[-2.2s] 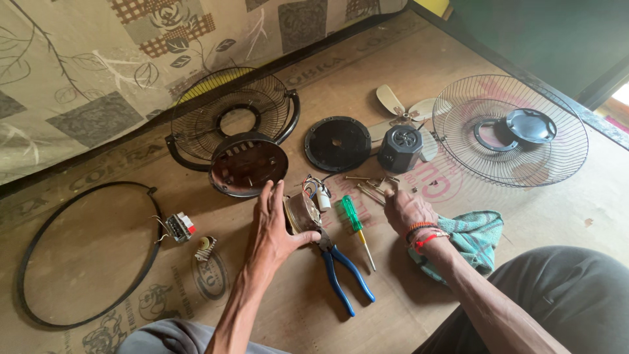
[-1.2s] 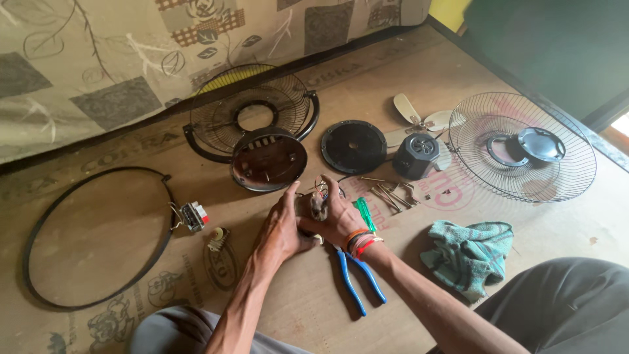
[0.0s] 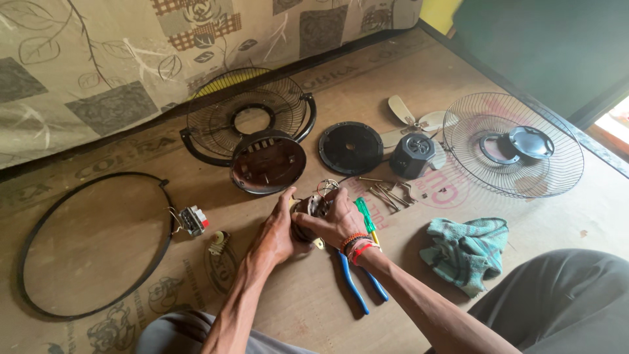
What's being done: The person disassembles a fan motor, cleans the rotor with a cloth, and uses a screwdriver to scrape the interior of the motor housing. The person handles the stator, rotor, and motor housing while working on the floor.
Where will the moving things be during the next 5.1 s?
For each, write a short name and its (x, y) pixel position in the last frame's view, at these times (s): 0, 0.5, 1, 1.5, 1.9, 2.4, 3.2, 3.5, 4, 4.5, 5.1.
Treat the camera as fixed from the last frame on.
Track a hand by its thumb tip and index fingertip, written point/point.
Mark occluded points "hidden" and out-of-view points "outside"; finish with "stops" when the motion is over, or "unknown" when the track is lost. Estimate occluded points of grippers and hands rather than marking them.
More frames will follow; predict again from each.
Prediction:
motor stator with copper windings in housing: (303, 220) (302, 221) (296, 226) (297, 227) (294, 224) (295, 229) (356, 228) (360, 227) (304, 224) (285, 230) (292, 227)
motor end cover with white capacitor: (317, 206) (337, 185) (351, 185) (317, 190) (326, 188) stops
metal rotor with shaft: hidden (305, 217) (297, 221) (298, 223) (293, 221) (293, 224) (355, 221) (380, 192) stops
left hand: (311, 250)/(288, 185) (307, 251)/(278, 190) (307, 252)/(273, 195) (310, 254)/(274, 197) (306, 250)/(269, 196) (308, 251)/(275, 206) (372, 252)/(339, 200) (368, 254)/(340, 197) (321, 245)/(279, 201) (304, 251)/(255, 209) (366, 213)/(351, 205)
right hand: (297, 222)/(330, 196) (318, 198)/(334, 179) (356, 168)/(347, 171) (309, 199)/(324, 172) (373, 239)/(374, 218) (357, 248)/(358, 234) (362, 222)/(360, 212) (393, 192)/(394, 184) (394, 190)/(382, 191) (395, 198)/(385, 195) (393, 196)/(386, 197)

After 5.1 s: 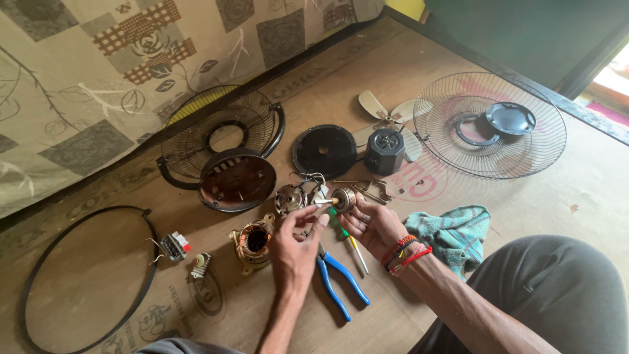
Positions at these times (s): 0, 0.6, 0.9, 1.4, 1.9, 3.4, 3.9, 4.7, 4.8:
metal rotor with shaft: (343, 200) (351, 187) (331, 193) (323, 197) (322, 190) (334, 206) (384, 169) (377, 177) (373, 180)
teal checked cloth: (451, 237) (451, 237) (453, 235) (401, 213) (397, 208) (356, 232) (384, 207) (384, 219) (382, 221)
left hand: (325, 220)/(313, 212) (334, 188)/(334, 186) (315, 188)/(316, 189) (304, 187)/(308, 192) (299, 187)/(301, 183) (324, 201)/(329, 203) (367, 238)/(363, 226) (333, 208)/(332, 195) (335, 202)/(340, 200)
right hand: (358, 197)/(351, 198) (369, 186)/(361, 186) (411, 227)/(408, 202) (404, 191)/(402, 182) (408, 173)/(404, 168) (352, 197)/(343, 192) (396, 179)/(384, 173) (394, 185)/(368, 188) (392, 186)/(366, 189)

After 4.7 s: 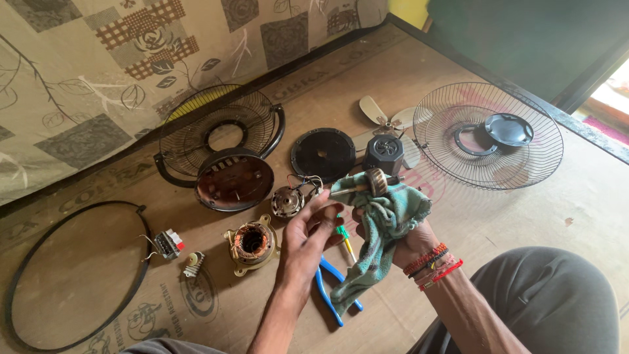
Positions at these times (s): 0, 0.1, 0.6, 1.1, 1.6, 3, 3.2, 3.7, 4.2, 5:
metal rotor with shaft: (376, 182) (372, 185) (359, 190) (356, 193) (362, 193) (361, 193) (362, 192) (372, 188) (373, 187) (357, 178)
teal checked cloth: (381, 224) (379, 227) (364, 233) (370, 235) (380, 232) (378, 230) (380, 230) (384, 228) (384, 229) (372, 228)
left hand: (332, 212)/(331, 199) (334, 206)/(338, 204) (326, 201)/(328, 198) (328, 200)/(331, 187) (328, 200)/(332, 191) (326, 201)/(330, 195) (327, 192)/(328, 191) (320, 209)/(317, 196) (329, 191)/(326, 183) (331, 200)/(340, 220)
right hand: (393, 191)/(367, 193) (390, 192)/(364, 194) (378, 199)/(355, 203) (378, 203)/(359, 202) (388, 198)/(362, 198) (386, 201)/(363, 195) (387, 199)/(363, 196) (389, 197)/(364, 194) (392, 200)/(365, 192) (373, 198)/(354, 183)

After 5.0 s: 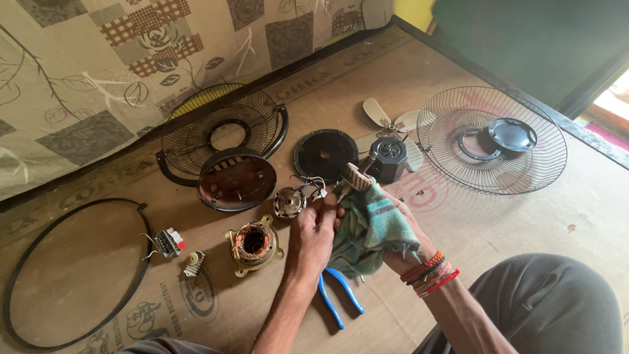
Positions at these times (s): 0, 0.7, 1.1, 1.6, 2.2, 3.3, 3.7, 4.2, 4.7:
metal rotor with shaft: (358, 177) (342, 184) (320, 190) (305, 183) (373, 134) (346, 151) (330, 140) (341, 139) (339, 136)
teal checked cloth: (372, 227) (349, 237) (329, 249) (333, 225) (372, 233) (364, 186) (343, 169) (353, 163) (354, 163)
left hand: (332, 199)/(340, 219) (325, 218)/(323, 218) (289, 221)/(291, 224) (291, 227)/(300, 231) (352, 197)/(370, 207) (334, 184)/(339, 212) (317, 162)/(325, 169) (333, 162)/(341, 186) (328, 163)/(342, 177)
right hand: (374, 197)/(355, 182) (344, 207)/(335, 183) (324, 216)/(315, 197) (349, 209)/(339, 181) (417, 164)/(373, 153) (380, 157)/(351, 151) (346, 154)/(334, 124) (364, 134)/(337, 122) (361, 133)/(343, 121)

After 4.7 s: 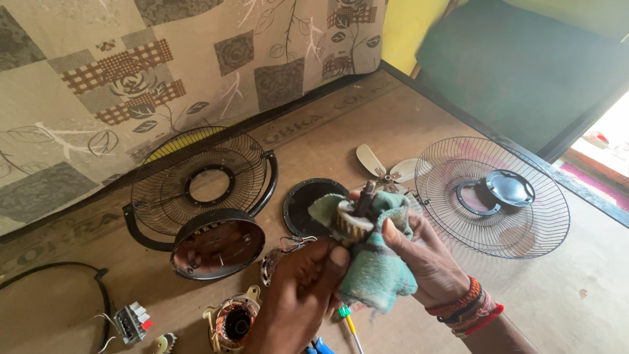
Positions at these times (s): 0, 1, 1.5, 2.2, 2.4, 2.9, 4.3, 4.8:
metal rotor with shaft: (354, 221) (345, 227) (347, 225) (357, 231) (348, 224) (334, 214) (328, 210) (326, 208)
teal checked cloth: (374, 258) (370, 269) (376, 244) (371, 265) (374, 267) (353, 262) (347, 269) (350, 259)
left hand: (342, 255)/(357, 269) (328, 245)/(330, 255) (324, 241)/(330, 259) (341, 260)/(348, 265) (333, 257)/(344, 290) (321, 240)/(336, 270) (324, 254)/(313, 254) (323, 263)/(310, 240)
right hand: (385, 227)/(356, 200) (388, 221)/(365, 211) (398, 199)/(362, 196) (379, 233)/(358, 210) (384, 225)/(353, 224) (361, 226)/(340, 208) (352, 221)/(324, 221) (371, 224)/(350, 217)

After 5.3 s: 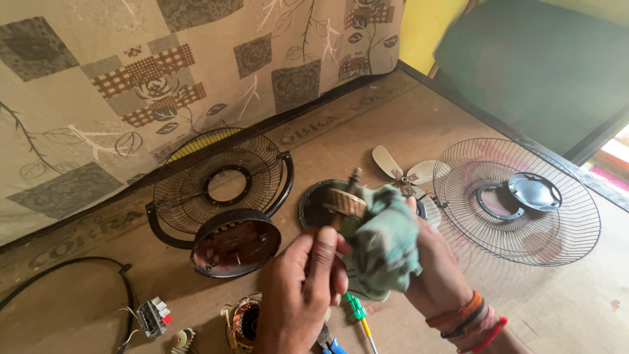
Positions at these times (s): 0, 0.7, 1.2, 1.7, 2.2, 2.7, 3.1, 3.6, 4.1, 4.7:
metal rotor with shaft: (345, 204) (335, 205) (358, 215) (340, 220) (324, 209) (330, 209) (373, 229) (398, 210) (410, 205) (404, 202)
teal checked cloth: (382, 243) (466, 223) (407, 228) (393, 222) (378, 221) (377, 216) (354, 239) (367, 226) (386, 229) (354, 235)
left hand: (332, 233)/(346, 258) (323, 231)/(343, 254) (349, 243)/(361, 265) (332, 249)/(343, 266) (320, 237)/(339, 262) (329, 244)/(343, 254) (366, 262)/(379, 290) (349, 248)/(334, 258) (306, 233)/(314, 224) (329, 251)/(334, 217)
right hand: (414, 214)/(380, 213) (461, 207)/(433, 202) (383, 223)/(362, 222) (384, 253)/(375, 231) (377, 249)/(362, 243) (409, 228)/(375, 212) (413, 230)/(379, 214) (436, 215)/(391, 191) (451, 208)/(407, 187) (441, 209)/(401, 184)

